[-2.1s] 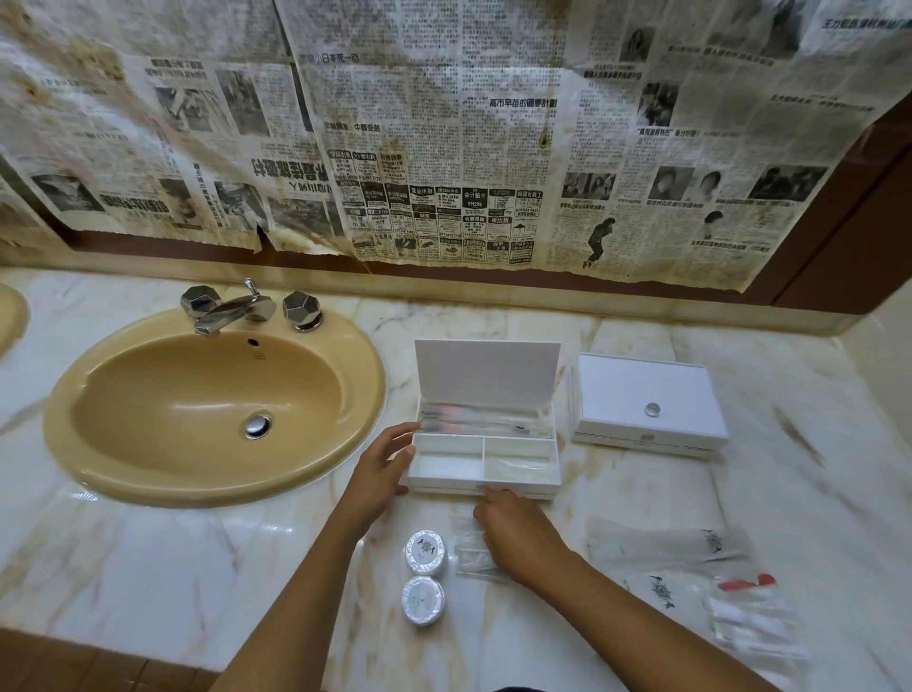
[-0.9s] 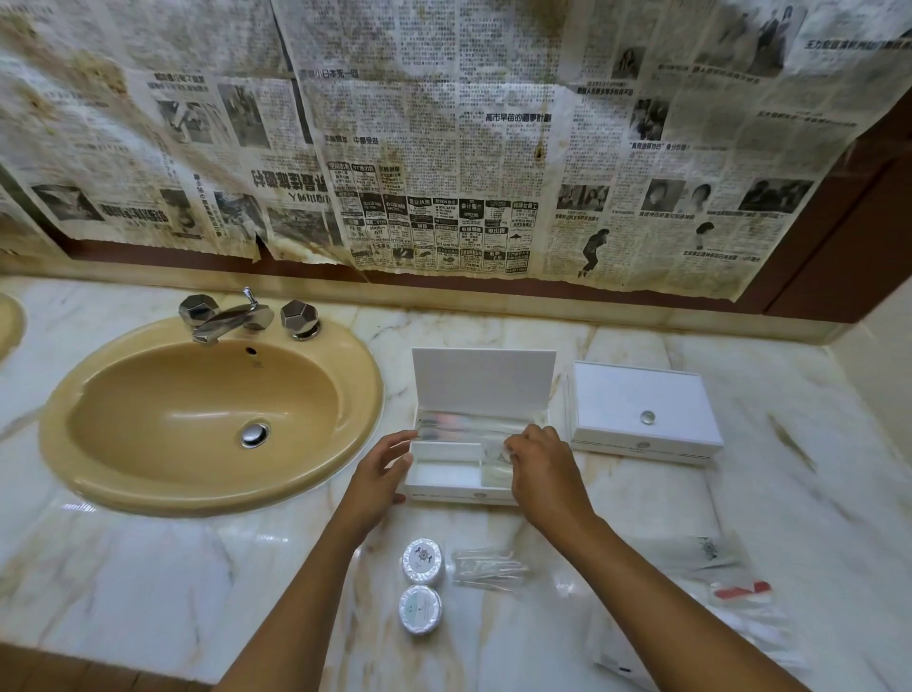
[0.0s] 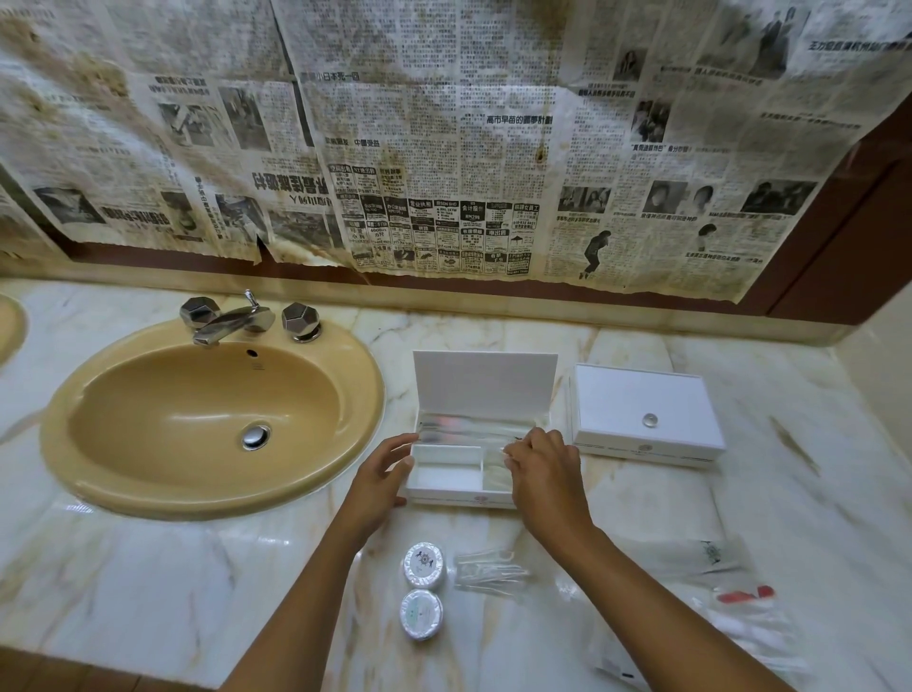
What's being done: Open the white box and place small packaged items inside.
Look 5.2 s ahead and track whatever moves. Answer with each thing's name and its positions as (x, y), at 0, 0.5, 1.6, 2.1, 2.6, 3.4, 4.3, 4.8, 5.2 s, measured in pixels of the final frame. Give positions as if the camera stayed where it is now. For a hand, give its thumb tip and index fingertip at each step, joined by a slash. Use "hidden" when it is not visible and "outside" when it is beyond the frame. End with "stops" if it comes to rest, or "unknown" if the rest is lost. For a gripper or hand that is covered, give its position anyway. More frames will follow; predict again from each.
clear cotton swab packet: (497, 469) (498, 470) (516, 477) (516, 477) (516, 477) (516, 477) hidden hidden hidden
clear cotton swab packet: (489, 568) (489, 568) (489, 568) (475, 565) (478, 551) (475, 539) (499, 471) stops
right hand: (519, 483)/(507, 471) (520, 486)/(514, 483) (485, 551)/(469, 524) (499, 548)/(494, 542) (506, 537)/(490, 532) (499, 530)/(485, 533) (527, 464)/(513, 467) (531, 462)/(509, 459) (537, 481)/(525, 496)

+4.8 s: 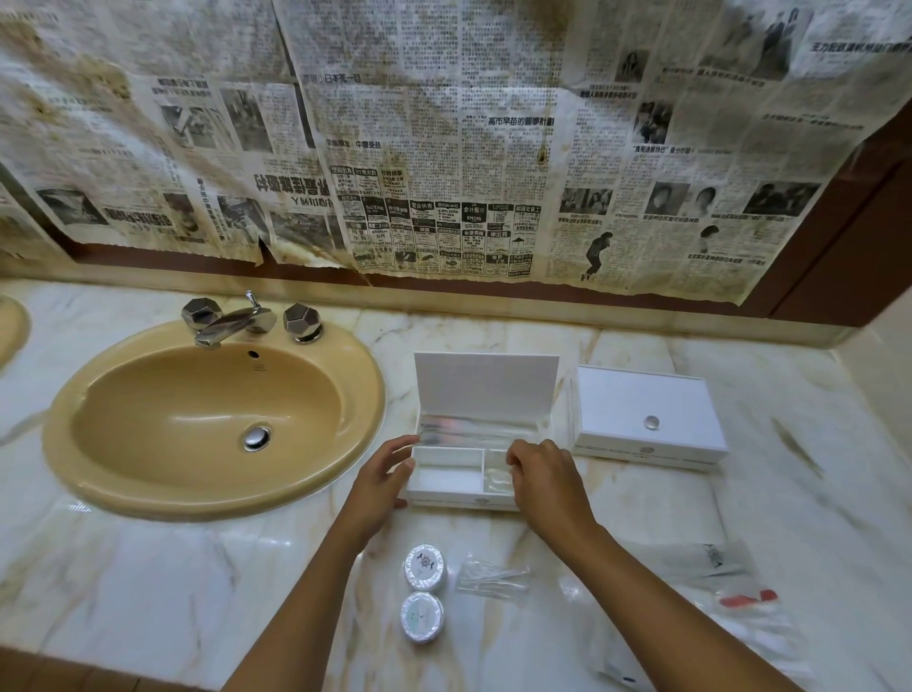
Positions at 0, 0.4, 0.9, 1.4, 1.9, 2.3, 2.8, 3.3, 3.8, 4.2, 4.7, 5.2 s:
clear cotton swab packet: (493, 576) (493, 576) (493, 576) (493, 576) (472, 573) (473, 568) (473, 549) (498, 474) stops
right hand: (532, 465)/(510, 461) (539, 484)/(526, 499) (506, 474)/(514, 496) (474, 500)/(464, 499) (497, 568)/(487, 551) (503, 552)/(489, 553) (481, 526)/(481, 536) (521, 459)/(506, 462) (544, 484)/(515, 477) (513, 476)/(509, 484) (511, 465)/(509, 487) (538, 476)/(518, 481)

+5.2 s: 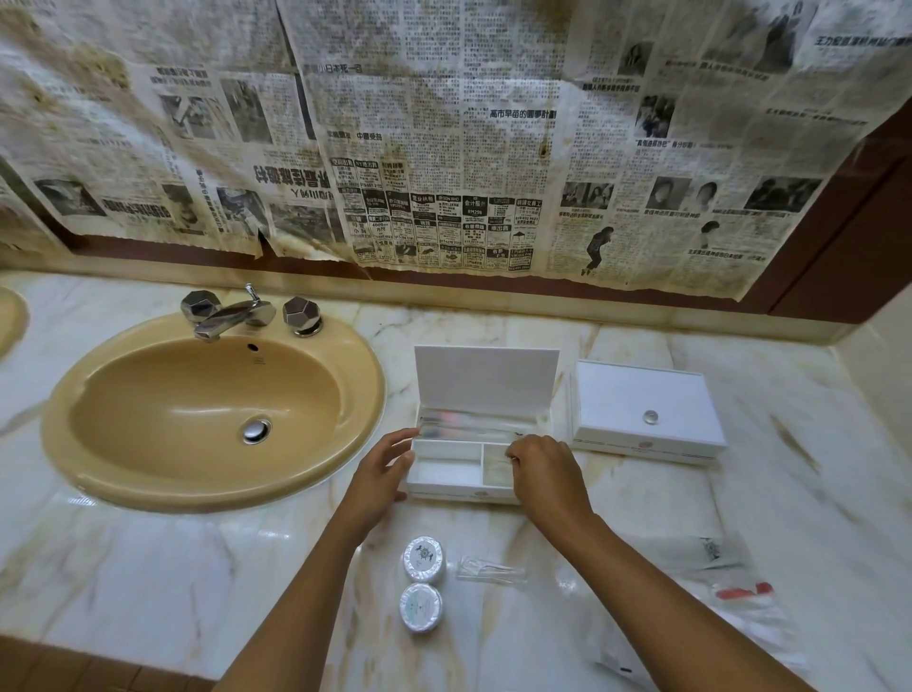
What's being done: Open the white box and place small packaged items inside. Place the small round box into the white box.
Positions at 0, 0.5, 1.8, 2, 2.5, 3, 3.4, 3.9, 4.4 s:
clear cotton swab packet: (490, 572) (490, 572) (477, 532) (471, 487) (500, 462) (498, 466) (515, 469) stops
small round white box: (423, 556) (423, 556) (423, 556) (423, 556) (423, 556) (423, 556) (423, 556) (421, 558) (440, 457)
right hand: (537, 469)/(517, 474) (518, 472)/(513, 484) (489, 525)/(484, 538) (479, 481)/(466, 478) (509, 455)/(498, 458) (499, 462)/(494, 469) (432, 536)/(412, 515) (431, 566)/(417, 540) (432, 467)/(443, 444)

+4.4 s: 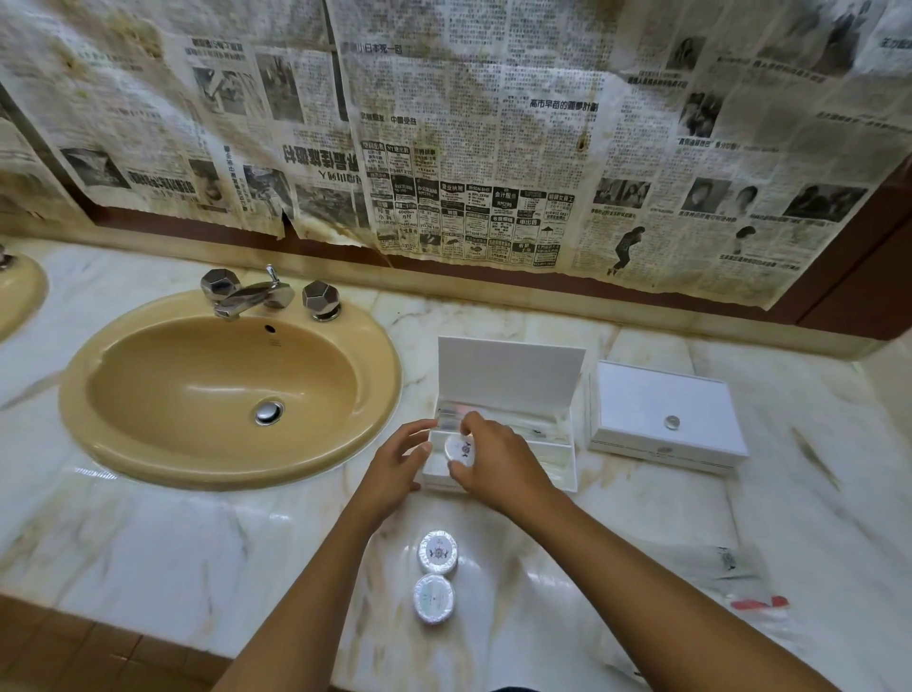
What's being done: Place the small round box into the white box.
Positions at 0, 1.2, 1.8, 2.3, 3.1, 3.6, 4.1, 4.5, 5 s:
small round white box: (459, 449) (444, 462) (445, 464) (446, 465) hidden hidden hidden hidden hidden
small round white box: (437, 551) (437, 551) (437, 551) (437, 551) (449, 454) (443, 458) stops
right hand: (452, 459)/(463, 437) (448, 454)/(457, 462) (440, 464)/(426, 461) (450, 555)/(416, 521) (439, 463)/(447, 438) (442, 460)/(457, 464) (456, 457)/(457, 464) (437, 464)/(424, 457) (441, 545)/(413, 522)

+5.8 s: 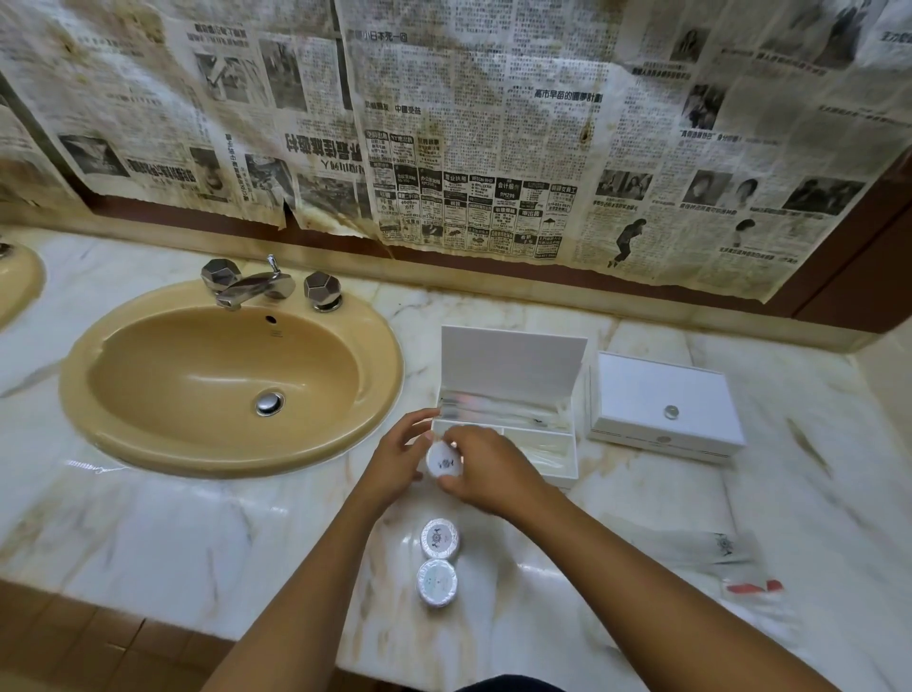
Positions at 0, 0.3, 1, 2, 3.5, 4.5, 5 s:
small round white box: (443, 459) (449, 441) (442, 449) (448, 452) hidden hidden hidden
small round white box: (440, 538) (440, 538) (440, 538) (440, 538) (447, 445) stops
right hand: (440, 472)/(447, 453) (450, 445)/(462, 439) (445, 435)/(456, 440) (459, 532)/(422, 500) (441, 445)/(461, 432) (458, 432)/(453, 426) (450, 538)/(421, 509)

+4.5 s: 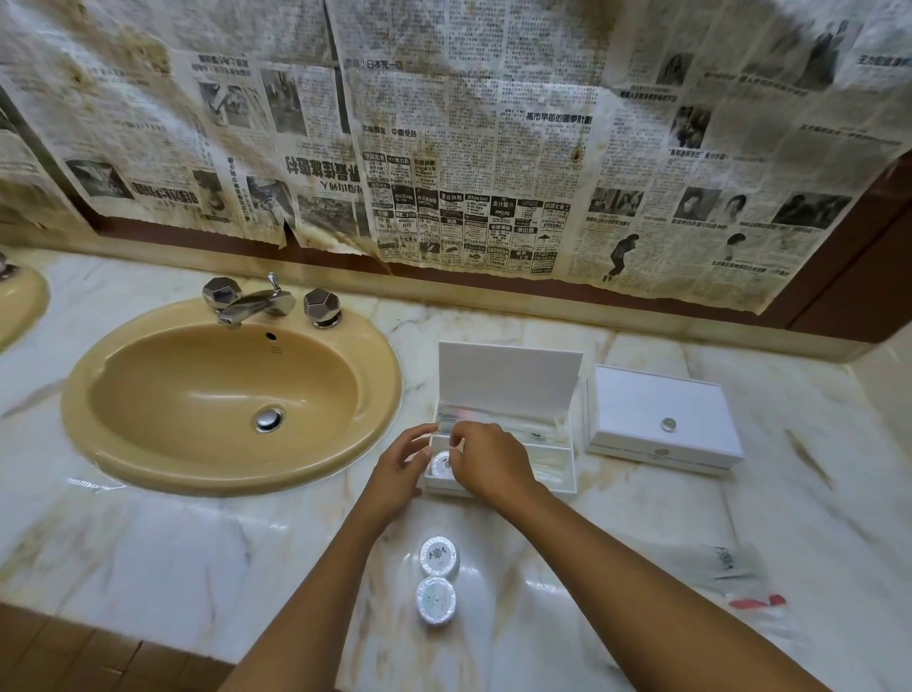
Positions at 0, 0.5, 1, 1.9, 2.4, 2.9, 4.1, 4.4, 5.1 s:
small round white box: (437, 555) (437, 555) (436, 552) (454, 454) (445, 463) (445, 462) (445, 462) hidden hidden
small round white box: hidden hidden hidden (440, 556) (440, 556) (440, 556) (434, 506) (453, 457) (448, 462)
right hand: (456, 447)/(451, 441) (449, 555)/(419, 526) (448, 560)/(423, 530) (445, 457)/(465, 438) (457, 453)/(462, 446) (445, 465)/(436, 452) (433, 525)/(427, 494) (445, 467)/(454, 439) (441, 462)/(450, 451)

